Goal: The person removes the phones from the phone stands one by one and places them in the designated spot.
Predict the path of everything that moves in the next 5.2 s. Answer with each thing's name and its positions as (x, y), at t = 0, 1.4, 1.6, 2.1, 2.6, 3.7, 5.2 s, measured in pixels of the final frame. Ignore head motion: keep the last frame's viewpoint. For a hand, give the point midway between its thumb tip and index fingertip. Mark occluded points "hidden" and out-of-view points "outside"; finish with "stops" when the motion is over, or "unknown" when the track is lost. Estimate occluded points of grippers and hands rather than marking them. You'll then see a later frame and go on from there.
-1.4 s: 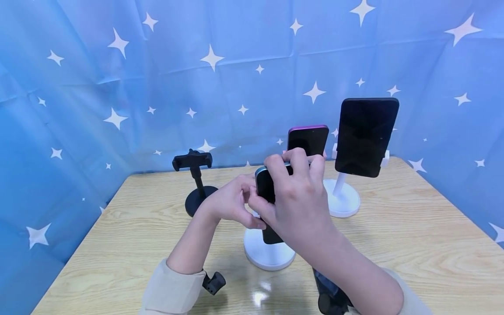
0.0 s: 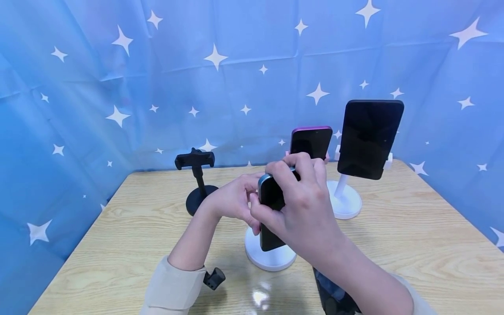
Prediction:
phone with light blue edge: (277, 211) (281, 218) (281, 218) (280, 220) (296, 228) (367, 262) (372, 268)
white phone stand: (266, 243) (264, 241) (264, 241) (264, 241) (270, 237) (252, 189) (245, 181)
left hand: (277, 221) (285, 210) (287, 208) (287, 204) (292, 204) (265, 157) (255, 150)
right hand: (269, 194) (267, 194) (270, 198) (270, 200) (283, 201) (345, 226) (348, 234)

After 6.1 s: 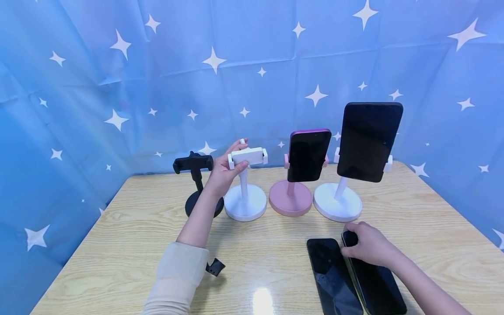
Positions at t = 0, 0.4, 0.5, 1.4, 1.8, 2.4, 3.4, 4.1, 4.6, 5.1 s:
left hand: (253, 153) (253, 154) (253, 154) (252, 154) (253, 154) (253, 153) (248, 165) (286, 175) (296, 164) (297, 158)
right hand: (349, 247) (346, 247) (346, 246) (348, 244) (347, 244) (348, 244) (347, 246) (329, 202) (324, 168) (330, 157)

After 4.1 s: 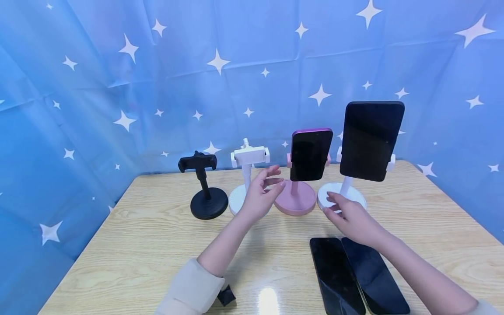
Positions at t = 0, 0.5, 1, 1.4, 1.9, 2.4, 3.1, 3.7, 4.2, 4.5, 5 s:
phone with purple edge: (310, 155) (310, 155) (310, 154) (310, 155) (309, 158) (309, 162) (309, 167) (306, 175) (302, 190) (299, 197) (298, 208)
pink phone stand: (295, 186) (295, 186) (295, 186) (294, 186) (294, 187) (295, 189) (294, 198) (289, 211) (283, 226) (281, 232) (281, 238)
left hand: (288, 174) (298, 163) (299, 157) (300, 158) (299, 160) (299, 163) (298, 169) (293, 178) (288, 195) (285, 202) (284, 214)
right hand: (331, 201) (326, 167) (332, 157) (332, 153) (330, 162) (332, 169) (332, 177) (332, 185) (325, 196) (323, 205) (322, 216)

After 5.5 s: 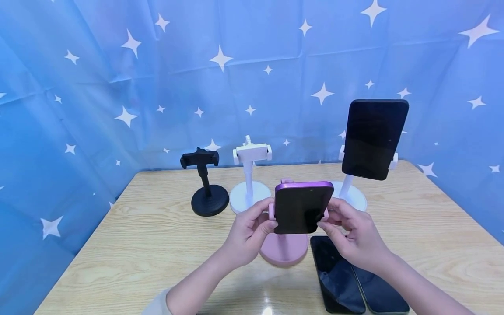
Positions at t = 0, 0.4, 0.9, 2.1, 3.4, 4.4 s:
left hand: (286, 213) (285, 209) (300, 202) (297, 211) stops
right hand: (323, 214) (323, 213) (289, 203) (289, 192) (289, 198) (290, 200)

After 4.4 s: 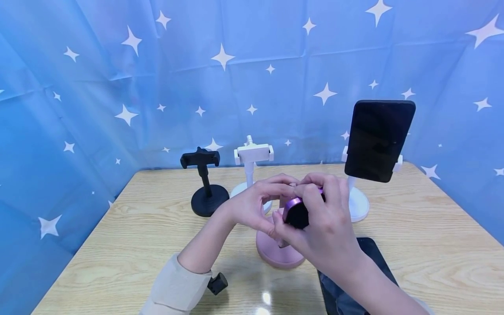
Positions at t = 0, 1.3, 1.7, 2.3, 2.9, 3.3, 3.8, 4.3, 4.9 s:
phone with purple edge: (302, 217) (313, 229) (332, 238) (369, 246) (402, 266) (413, 272) stops
pink phone stand: (280, 240) (283, 236) (284, 235) (283, 233) (288, 217) (294, 203) (297, 187) stops
left hand: (300, 216) (302, 215) (306, 214) (306, 207) (316, 189) (323, 173) (327, 161) (324, 161) (323, 160)
right hand: (293, 203) (314, 220) (339, 217) (358, 216) (377, 230) (388, 239) (391, 243) (389, 248) (388, 250)

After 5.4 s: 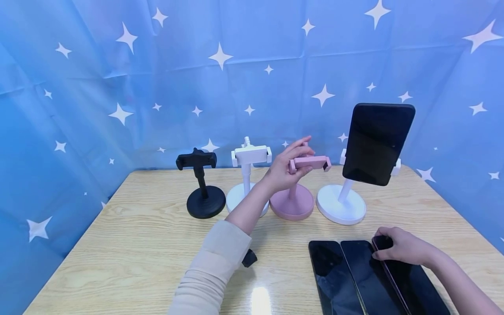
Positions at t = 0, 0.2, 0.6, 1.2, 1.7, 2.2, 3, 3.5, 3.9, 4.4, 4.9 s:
left hand: (319, 162) (318, 162) (316, 161) (316, 161) (315, 160) (314, 160) (315, 180) (347, 184) (356, 169) (356, 161) (355, 163)
right hand: (380, 250) (379, 249) (379, 249) (379, 247) (378, 248) (378, 248) (378, 248) (382, 226) (387, 186) (393, 162) (401, 168)

